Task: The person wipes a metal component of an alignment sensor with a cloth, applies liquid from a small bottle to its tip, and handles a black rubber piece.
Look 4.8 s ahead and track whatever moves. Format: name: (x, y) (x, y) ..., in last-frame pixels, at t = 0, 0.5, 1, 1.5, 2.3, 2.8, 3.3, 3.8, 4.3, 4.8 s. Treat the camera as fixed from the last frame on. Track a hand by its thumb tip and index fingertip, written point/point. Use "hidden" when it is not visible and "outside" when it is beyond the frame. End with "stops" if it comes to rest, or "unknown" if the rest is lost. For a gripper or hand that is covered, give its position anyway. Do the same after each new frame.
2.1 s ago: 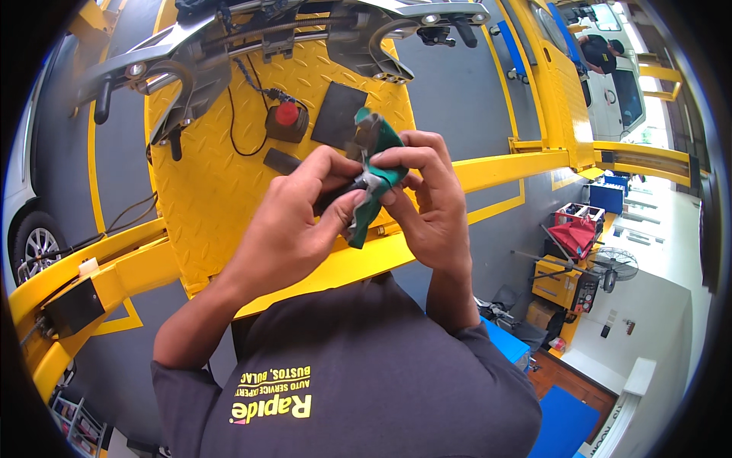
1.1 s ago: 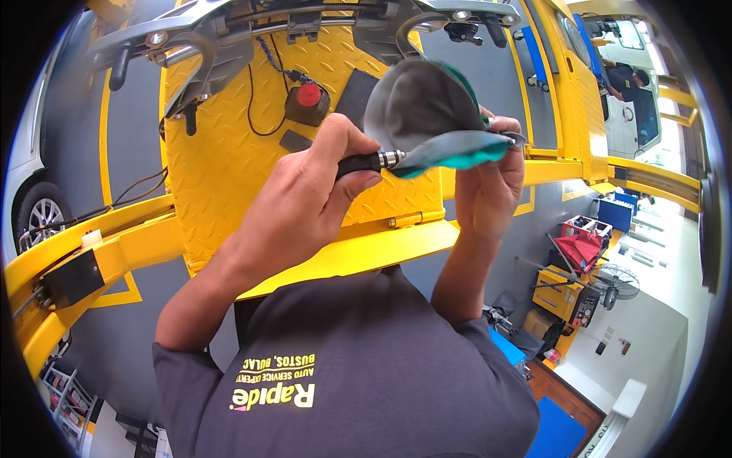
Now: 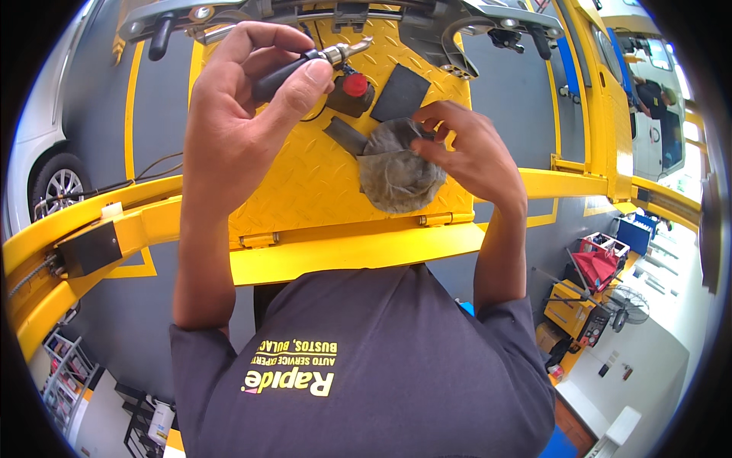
green and gray cloth: (400, 167) (408, 184) (388, 176) (424, 178) (427, 172) stops
black sensor with metal tip: (313, 64) (302, 62) (336, 58) (331, 62) (345, 81) (378, 110) (387, 114) (389, 116) stops
small dark bottle with red nozzle: (350, 94) (350, 94) (350, 94) (350, 94) (435, 58) (481, 74) (489, 76) (497, 81) stops
narrow black rubber piece: (349, 137) (349, 137) (335, 145) (358, 171) stops
left hand: (320, 69)/(305, 46) (318, 60)/(304, 44) (338, 56)/(329, 37) (336, 57)/(329, 44) (337, 85)/(333, 63) (374, 113)/(372, 92) (382, 119)/(376, 96) (385, 122)/(379, 97) (389, 125)/(383, 101) (389, 127)/(386, 101)
right hand: (427, 144)/(424, 120) (419, 168)/(424, 158) (353, 159)/(365, 134) (429, 157)/(440, 144) (425, 75)/(441, 50) (468, 81)/(489, 67) (470, 80)/(488, 69) (476, 81)/(498, 75) (480, 83)/(502, 80) (480, 84)/(502, 82)

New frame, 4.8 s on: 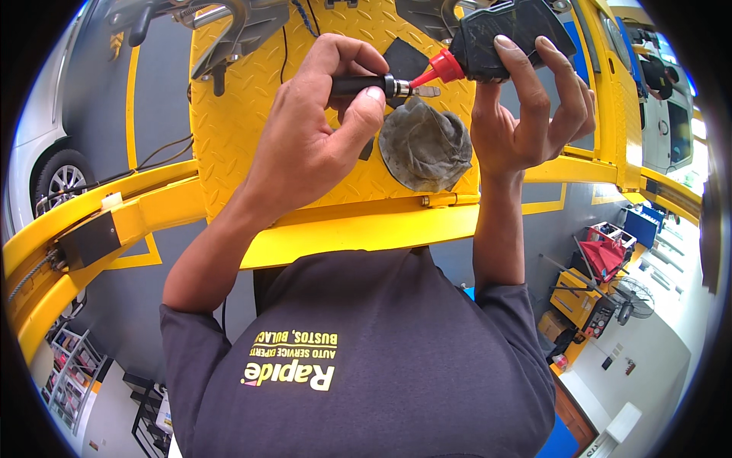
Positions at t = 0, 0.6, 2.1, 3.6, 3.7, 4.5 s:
black sensor with metal tip: (383, 87) (385, 89) (387, 92) (392, 96) (392, 96) (373, 72)
small dark bottle with red nozzle: (500, 44) (512, 51) (514, 57) (499, 55) (500, 55) (483, 37)
left hand: (378, 96)/(375, 69) (380, 98)/(376, 71) (383, 99)/(375, 74) (386, 106)/(382, 80) (386, 106)/(382, 80) (359, 80)/(356, 55)
right hand: (480, 51)/(503, 46) (483, 53)/(504, 48) (484, 56)/(506, 55) (480, 55)/(506, 58) (480, 55)/(506, 57) (475, 47)/(495, 32)

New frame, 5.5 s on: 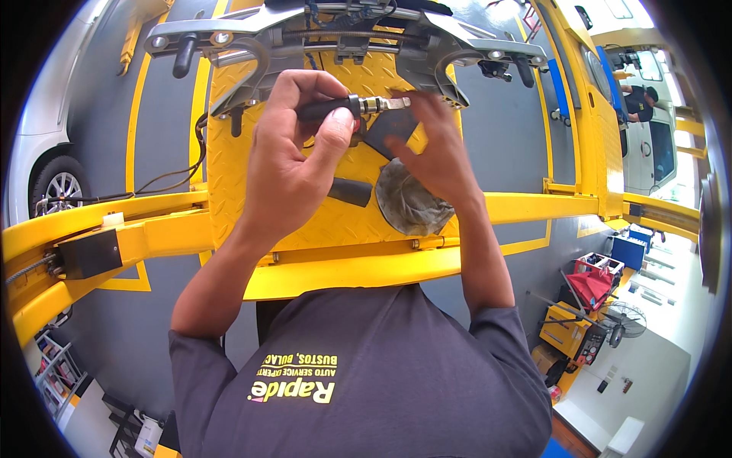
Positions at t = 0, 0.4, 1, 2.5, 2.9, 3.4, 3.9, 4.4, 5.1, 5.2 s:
black sensor with metal tip: (351, 108) (363, 116) (370, 127) (377, 126) (375, 120) (386, 133) (389, 137) (391, 141) (387, 135) (387, 135)
left hand: (346, 113)/(338, 94) (355, 123)/(350, 102) (364, 135)/(360, 112) (372, 126)/(363, 119) (369, 121)/(359, 117) (386, 141)/(371, 125) stops
right hand: (394, 136)/(400, 97) (387, 171)/(389, 122) (404, 189)/(391, 128) (380, 176)/(388, 121) (391, 189)/(389, 140) (424, 201)/(404, 132) (407, 202)/(401, 143) (413, 204)/(407, 150) (406, 199)/(403, 147) (408, 195)/(408, 140)

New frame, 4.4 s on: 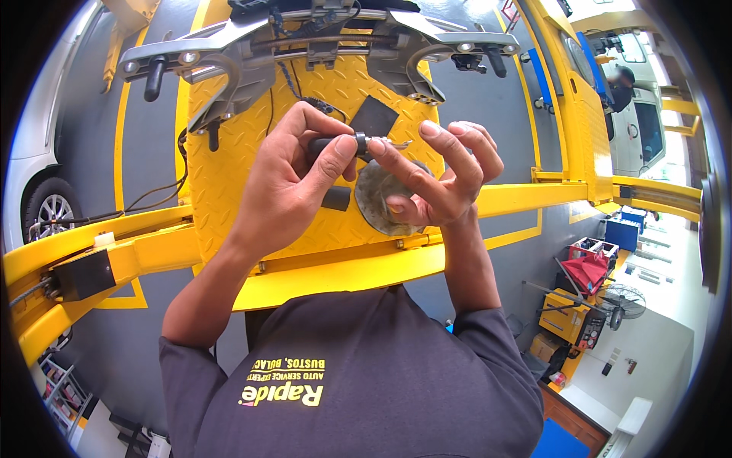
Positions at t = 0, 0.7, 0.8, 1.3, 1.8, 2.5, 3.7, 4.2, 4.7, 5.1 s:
black sensor with metal tip: (358, 145) (354, 140) (354, 140) (358, 140) (347, 128) (384, 175) (408, 177) (415, 171) (402, 174) (392, 177)
narrow black rubber piece: (334, 197) (334, 197) (334, 197) (334, 197) (334, 197) (334, 197) (420, 157) (408, 155) (393, 169) (405, 169)
left hand: (352, 142)/(343, 140) (346, 137)/(341, 136) (350, 142)/(342, 135) (348, 152)/(340, 136) (342, 147)/(331, 129) (375, 183)/(374, 171) (410, 181)/(408, 160) (414, 159)/(402, 140) (393, 167)/(385, 150) (406, 169)/(398, 151)
right hand: (385, 206)/(377, 153) (379, 202)/(372, 150) (379, 198)/(376, 143) (494, 111)/(376, 128) (436, 162)/(397, 142) (410, 174)/(408, 164) (463, 169)/(466, 144) (436, 179)/(442, 159) (421, 185)/(425, 166) (427, 189)/(431, 172)

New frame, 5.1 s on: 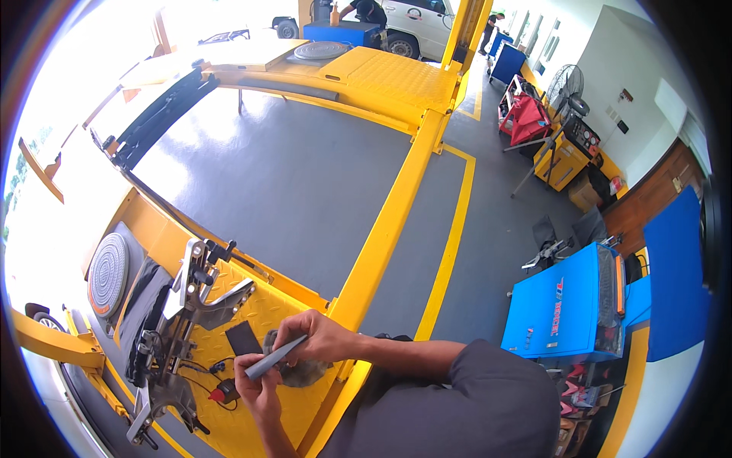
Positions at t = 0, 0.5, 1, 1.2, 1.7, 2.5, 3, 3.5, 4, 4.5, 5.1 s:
black sensor with metal tip: (270, 376) (277, 369) (285, 362) (285, 360) (284, 356) hidden hidden hidden hidden (287, 359) (285, 362)
narrow black rubber piece: (276, 357) (301, 345) (294, 349) (288, 359) (289, 350) (288, 354) (286, 358) (297, 351) (303, 352) (297, 350) (293, 351)
left hand: (269, 364)/(258, 359) (292, 344)/(288, 337) (283, 354)/(273, 348) (276, 358)/(270, 352) (278, 351)/(270, 348) (280, 353)/(273, 350) (280, 358)/(270, 354) (287, 352)/(281, 348) (292, 357)/(285, 355) (287, 355)/(281, 351) (283, 354)/(277, 354)
right hand: (288, 362)/(277, 352) (316, 356)/(304, 339) (307, 358)/(294, 347) (306, 367)/(289, 349) (303, 359)/(285, 345) (302, 361)/(285, 348) (298, 366)/(283, 352) (302, 358)/(299, 349) (308, 361)/(311, 354) (300, 360)/(295, 349) (298, 357)/(290, 352)

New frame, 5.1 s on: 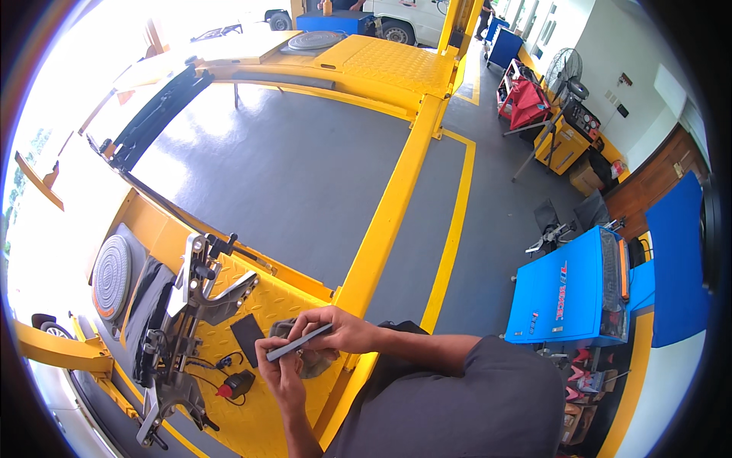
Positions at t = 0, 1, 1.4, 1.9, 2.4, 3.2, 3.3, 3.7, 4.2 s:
narrow black rubber piece: (300, 342) (300, 344) (299, 336) (300, 335) (296, 338) (285, 350) (285, 350) (292, 338) (288, 350)
left hand: (289, 346)/(283, 346) (290, 352)/(282, 348) (289, 346)/(274, 341) (289, 348)/(279, 350) (280, 346)/(269, 348) (279, 350)/(270, 344) (278, 350)/(269, 345) (282, 345)/(273, 341) (273, 348)/(269, 342)
right hand: (304, 348)/(296, 343) (310, 351)/(305, 347) (305, 343)/(307, 342) (305, 343)/(305, 340) (302, 344)/(285, 335) (302, 350)/(282, 341) (302, 352)/(281, 344) (299, 348)/(282, 335) (296, 359)/(278, 342)

